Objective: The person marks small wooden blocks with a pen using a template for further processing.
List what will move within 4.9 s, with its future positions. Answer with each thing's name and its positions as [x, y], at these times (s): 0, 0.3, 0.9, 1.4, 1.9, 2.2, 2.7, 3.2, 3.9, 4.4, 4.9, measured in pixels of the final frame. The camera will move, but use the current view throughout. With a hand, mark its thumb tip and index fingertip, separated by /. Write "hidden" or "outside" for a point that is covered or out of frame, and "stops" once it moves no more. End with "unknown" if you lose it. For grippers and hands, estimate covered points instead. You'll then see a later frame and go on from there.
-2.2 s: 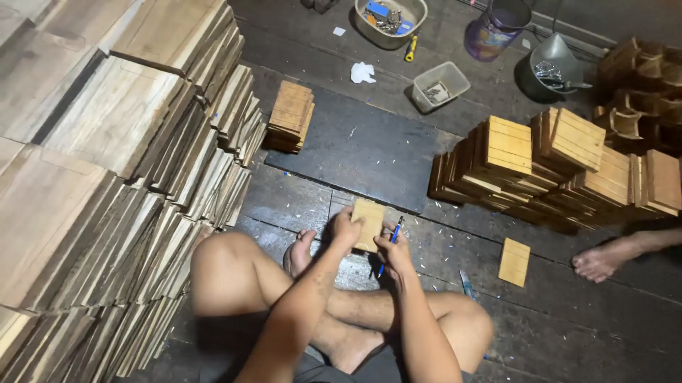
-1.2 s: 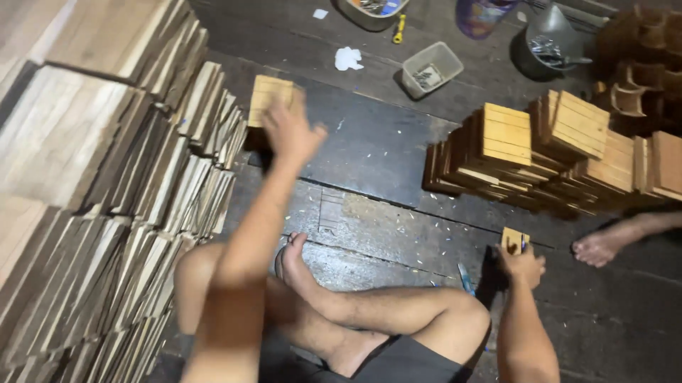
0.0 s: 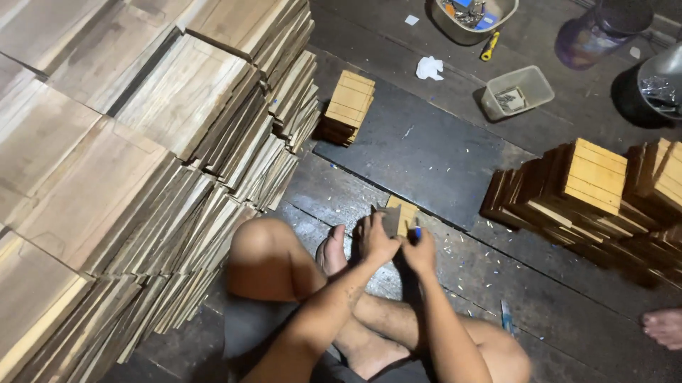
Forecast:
blue pen: [418, 230] [427, 237] [411, 228] [404, 230] stops
slotted metal template: [389, 221] [400, 230] [400, 223] [401, 218] stops
left hand: [398, 240]/[385, 217] [405, 251]/[400, 230] [386, 243]/[392, 219] [390, 243]/[391, 212] [383, 240]/[394, 214] [384, 238]/[395, 215] [388, 236]/[396, 216] [391, 225]/[397, 218] [393, 229]/[396, 217] stops
right hand: [400, 237]/[410, 233] [412, 235]/[415, 232] [401, 228]/[409, 218] [390, 244]/[405, 219] [391, 245]/[407, 220] [391, 246]/[406, 221] [392, 244]/[408, 220] [391, 245]/[407, 220] [390, 245]/[407, 220] [390, 245]/[406, 220] [388, 245]/[406, 234]

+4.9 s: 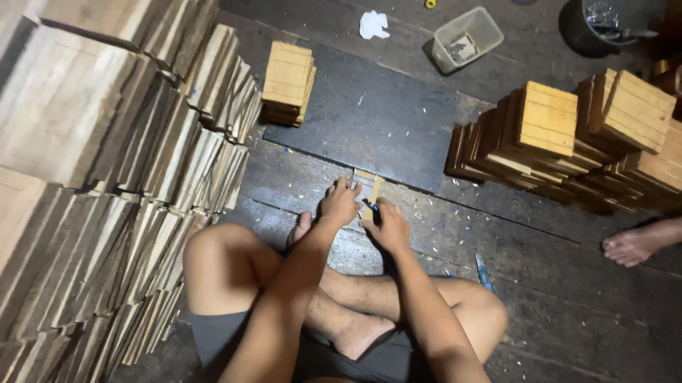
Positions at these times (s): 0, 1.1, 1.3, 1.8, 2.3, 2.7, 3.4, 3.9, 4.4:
blue pen: [373, 207] [394, 204] [413, 196] [390, 196] [395, 221] [392, 195] [390, 200] [397, 215] [385, 238]
right hand: [359, 223]/[374, 208] [387, 203]/[385, 206] [406, 190]/[398, 189] [382, 187]/[387, 193] [385, 212]/[388, 218] [384, 188]/[390, 195] [382, 192]/[388, 197] [387, 204]/[390, 209] [372, 233]/[380, 235]

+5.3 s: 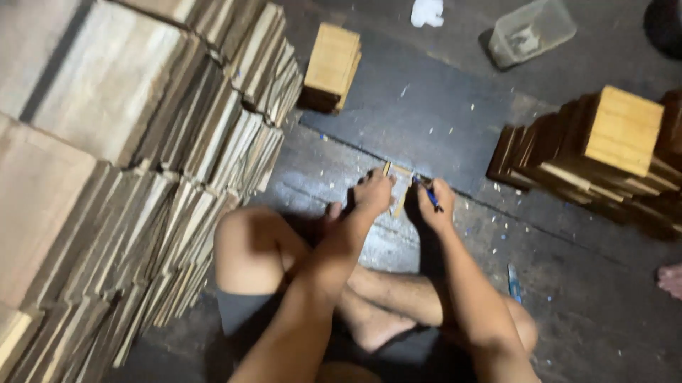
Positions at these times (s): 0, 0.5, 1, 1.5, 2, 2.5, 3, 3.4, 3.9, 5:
blue pen: [430, 196] [424, 220] [425, 209] [410, 239] [433, 192] [392, 192] [393, 182] [395, 174] [389, 185] [437, 160]
slotted metal template: [397, 187] [397, 187] [396, 195] [397, 192] [397, 196] [399, 202] [401, 192] [399, 198] [399, 203] [400, 194]
left hand: [394, 198]/[393, 181] [391, 201]/[390, 183] [392, 210]/[393, 187] [390, 206]/[394, 185] [414, 219]/[403, 204] [416, 235]/[416, 237] [419, 221]/[409, 203] [419, 224]/[409, 206] [420, 230]/[420, 230] [416, 217]/[418, 206]
right hand: [421, 185]/[428, 191] [415, 208]/[419, 214] [418, 201]/[424, 205] [401, 230]/[409, 237] [412, 187]/[422, 190] [381, 199]/[390, 197] unknown

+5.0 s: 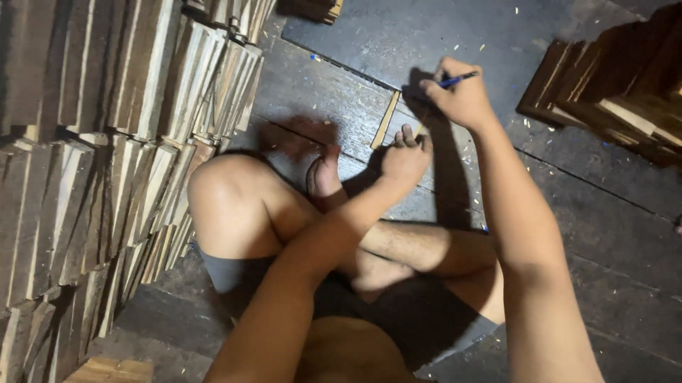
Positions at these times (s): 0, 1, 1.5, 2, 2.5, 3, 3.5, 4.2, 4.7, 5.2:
blue pen: [453, 81] [440, 107] [443, 97] [449, 96] [453, 87] [451, 85] [441, 102] [432, 80] [475, 143] [455, 169]
left hand: [420, 152]/[423, 137] [410, 145]/[411, 135] [409, 147]/[409, 139] [407, 147]/[407, 142] [409, 146]/[407, 143] [409, 145]/[407, 143] [407, 148]/[406, 144] [407, 146]/[407, 144] [406, 148]/[405, 143] [393, 143]/[404, 139]
right hand: [425, 87]/[435, 86] [421, 99]/[429, 100] [422, 95]/[429, 96] [425, 93]/[431, 96] [436, 93]/[442, 92] [433, 92]/[436, 91] [422, 95]/[427, 98] [422, 96]/[421, 90] [458, 125]/[459, 124] [439, 158]/[442, 156]

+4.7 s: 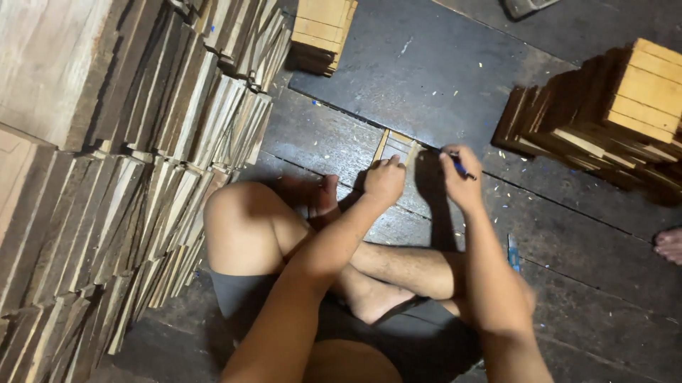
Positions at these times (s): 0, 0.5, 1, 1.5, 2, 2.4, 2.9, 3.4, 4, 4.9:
blue pen: [459, 168] [444, 192] [398, 197] [400, 197] [396, 198] [395, 202] [392, 203] [392, 199] [431, 175] [422, 130]
left hand: [400, 177]/[399, 173] [388, 173]/[398, 170] [391, 174]/[379, 130] [390, 175]/[379, 135] [389, 174]/[379, 136] [388, 173]/[379, 136] stops
right hand: [443, 154]/[444, 153] [429, 182]/[431, 180] [387, 192]/[396, 195] [388, 186]/[398, 195] [385, 188]/[396, 196] [384, 191]/[390, 195] [380, 195]/[386, 193] [382, 190]/[388, 193] [421, 167]/[427, 170] [404, 128]/[411, 130]

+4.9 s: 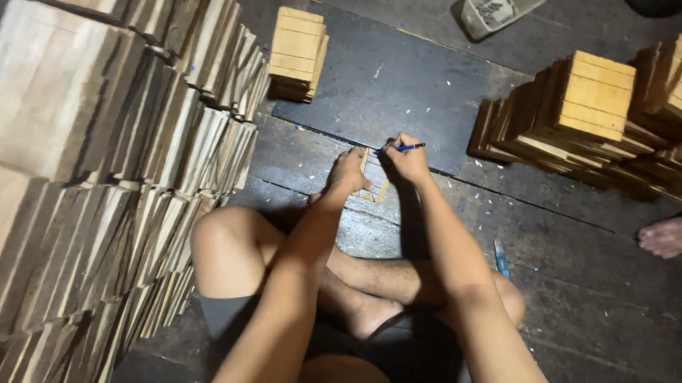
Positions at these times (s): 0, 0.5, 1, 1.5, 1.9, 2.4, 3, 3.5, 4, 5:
small yellow wooden block: [374, 176] [374, 176] [374, 176] [376, 178] [382, 182] [355, 195] [299, 102] [302, 36] stops
small yellow wooden block: [597, 95] [597, 95] [597, 95] [597, 95] [597, 95] [597, 95] [597, 95] [597, 95] [597, 95] [485, 169]
blue pen: [403, 148] [401, 137] [437, 194] [455, 200] [451, 200] [436, 189] [428, 187] [575, 152] [545, 204] [496, 194]
slotted metal template: [374, 174] [372, 178] [371, 178] [407, 215] [408, 213] [406, 215] [406, 215] [406, 215] [406, 215] [369, 203]
left hand: [371, 189]/[362, 156] [372, 189]/[362, 159] [375, 194]/[365, 160] [390, 205]/[368, 169] [384, 212]/[374, 172] [353, 226]/[341, 184] [316, 135]/[283, 102] [321, 69]/[299, 47] [324, 59]/[283, 30] [379, 218]/[364, 193]
right hand: [386, 147]/[393, 149] [389, 151]/[393, 148] [415, 185]/[422, 188] [443, 188]/[447, 190] [437, 187]/[438, 187] [428, 182]/[424, 179] [414, 187]/[416, 184] [541, 144]/[566, 142] [520, 192]/[541, 191] [455, 189]/[506, 187]

